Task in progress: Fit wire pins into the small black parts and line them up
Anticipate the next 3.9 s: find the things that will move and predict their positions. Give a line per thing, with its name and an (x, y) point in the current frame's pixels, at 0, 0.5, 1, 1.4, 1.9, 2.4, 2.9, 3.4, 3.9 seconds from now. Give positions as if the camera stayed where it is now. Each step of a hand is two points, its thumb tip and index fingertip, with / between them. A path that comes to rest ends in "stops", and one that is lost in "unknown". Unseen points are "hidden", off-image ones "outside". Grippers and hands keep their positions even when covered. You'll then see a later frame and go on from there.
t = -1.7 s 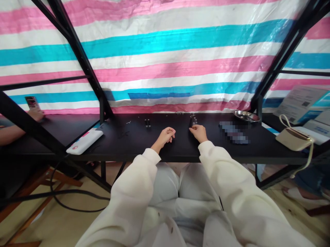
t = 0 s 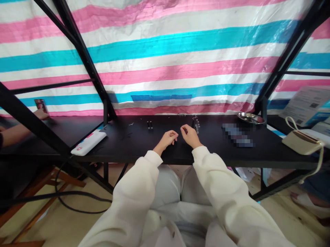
small black part with gray tip: (151, 125) (151, 124) (151, 123) (170, 127) (178, 129) (179, 133) (178, 135) (196, 130) (197, 131)
left hand: (179, 135)/(177, 136) (156, 123)/(153, 117) (152, 124)/(152, 122) (168, 126)/(168, 125) (173, 129)/(171, 128) (169, 128)/(168, 128) (177, 132)/(177, 133) stops
right hand: (182, 130)/(181, 131) (180, 132)/(179, 134) (180, 133)/(179, 135) (180, 131)/(180, 132) (182, 129)/(182, 130) (180, 134)/(180, 134) (177, 138)/(176, 137) (193, 133)/(194, 134) (193, 133)/(194, 134)

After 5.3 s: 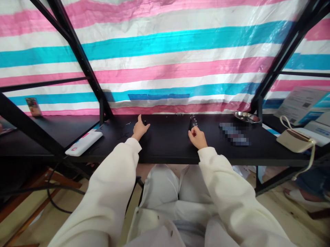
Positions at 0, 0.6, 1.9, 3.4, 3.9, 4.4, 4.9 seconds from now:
small black part with gray tip: (145, 123) (154, 124) (175, 135) (178, 135) (179, 137) (182, 135) (197, 135)
left hand: (149, 125)/(140, 115) (155, 125)/(154, 124) (175, 135)/(173, 133) (172, 133)/(171, 132) (176, 137)/(176, 135) (182, 139)/(181, 138) (191, 136)/(190, 134)
right hand: (190, 132)/(193, 134) (189, 133)/(192, 135) (181, 136)/(179, 134) (182, 137)/(180, 135) (180, 139)/(179, 138) (184, 139)/(183, 138) (196, 136)/(196, 137)

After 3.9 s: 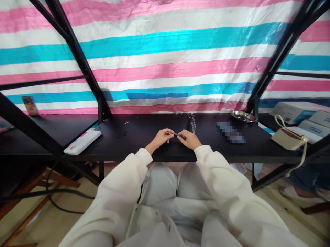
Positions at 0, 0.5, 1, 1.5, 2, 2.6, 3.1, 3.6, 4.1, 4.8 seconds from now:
small black part with gray tip: (177, 135) (180, 134) (195, 134) (195, 134) (195, 134) (194, 134) (193, 133) (191, 131) (179, 123) (151, 124)
left hand: (174, 135)/(174, 133) (180, 137)/(179, 136) (189, 134)/(188, 133) (190, 136)/(186, 134) (190, 134)/(187, 128) (185, 130)/(187, 128) (184, 129)/(186, 127) (188, 129)/(190, 127) (178, 120)/(175, 120) (156, 124)/(154, 124)
right hand: (179, 137)/(178, 136) (182, 137)/(181, 137) (194, 134)/(194, 135) (193, 136)/(195, 135) (193, 136)/(195, 135) (193, 136)/(193, 136) (192, 135)/(191, 135) (190, 133)/(189, 132) (181, 125)/(181, 125) (170, 129)/(167, 125)

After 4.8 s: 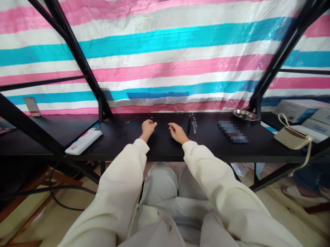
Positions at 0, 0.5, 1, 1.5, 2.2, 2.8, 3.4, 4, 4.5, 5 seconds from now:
small black part with gray tip: (195, 130) (195, 130) (195, 130) (195, 130) (197, 128) (182, 127) (181, 129) (181, 131) (183, 132) (173, 126)
thin dark wire pin: hidden hidden hidden (190, 128) (174, 127) (175, 127) (177, 128) hidden hidden hidden
left hand: (156, 123)/(155, 124) (150, 128)/(148, 127) (157, 132)/(154, 133) (187, 135)/(190, 124) (174, 127)/(174, 126) (174, 127)/(174, 125) (176, 129)/(177, 126) (179, 131)/(179, 129) (184, 133)/(183, 131) (178, 127)/(177, 127)
right hand: (171, 129)/(167, 125) (173, 128)/(170, 126) (197, 119)/(196, 117) (200, 125)/(200, 125) (194, 126)/(198, 128) (184, 131)/(183, 130) (184, 131)/(183, 130) (184, 134)/(182, 129) (184, 138)/(180, 126) (186, 137)/(182, 122)

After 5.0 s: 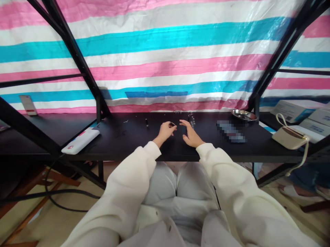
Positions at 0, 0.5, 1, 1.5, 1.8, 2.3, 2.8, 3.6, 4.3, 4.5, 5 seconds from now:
small black part with gray tip: (194, 126) (194, 126) (194, 126) (194, 126) (194, 126) (194, 126) (194, 126) (192, 127) (182, 125) stops
small black part with gray tip: (172, 126) (150, 125) stops
thin dark wire pin: hidden hidden hidden hidden hidden hidden (187, 126) (184, 128) (173, 127) stops
left hand: (177, 127)/(176, 127) (154, 129)/(152, 129) (153, 126)/(150, 127) (153, 125)/(150, 126) (153, 125)/(150, 126) (153, 125)/(150, 126) (182, 129)/(184, 122) (182, 129)/(183, 128) (174, 129)/(172, 128) stops
right hand: (184, 136)/(181, 121) (183, 136)/(179, 123) (183, 136)/(179, 124) (183, 135)/(179, 125) (184, 135)/(180, 125) (191, 129)/(190, 122) (196, 127)/(198, 125) (192, 129)/(194, 130) (184, 129)/(183, 129) stops

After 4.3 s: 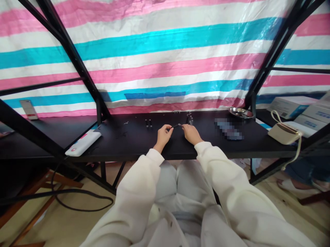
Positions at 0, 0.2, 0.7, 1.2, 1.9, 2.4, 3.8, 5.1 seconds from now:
small black part with gray tip: (180, 125) (180, 126) (180, 127) (178, 128) (177, 131) (177, 127) (152, 122) (154, 123)
thin dark wire pin: hidden hidden hidden hidden hidden hidden (187, 122) (179, 123)
left hand: (173, 129)/(171, 128) (173, 128)/(171, 128) (172, 128)/(171, 127) (172, 128)/(171, 127) (175, 130)/(174, 128) (181, 130)/(179, 132) (155, 125)/(153, 126) (178, 124)/(178, 122)
right hand: (183, 129)/(182, 128) (183, 129)/(182, 128) (184, 129)/(181, 128) (182, 129)/(180, 128) (180, 132)/(178, 130) (182, 131)/(177, 127) (194, 125)/(193, 122) (189, 128)/(189, 128)

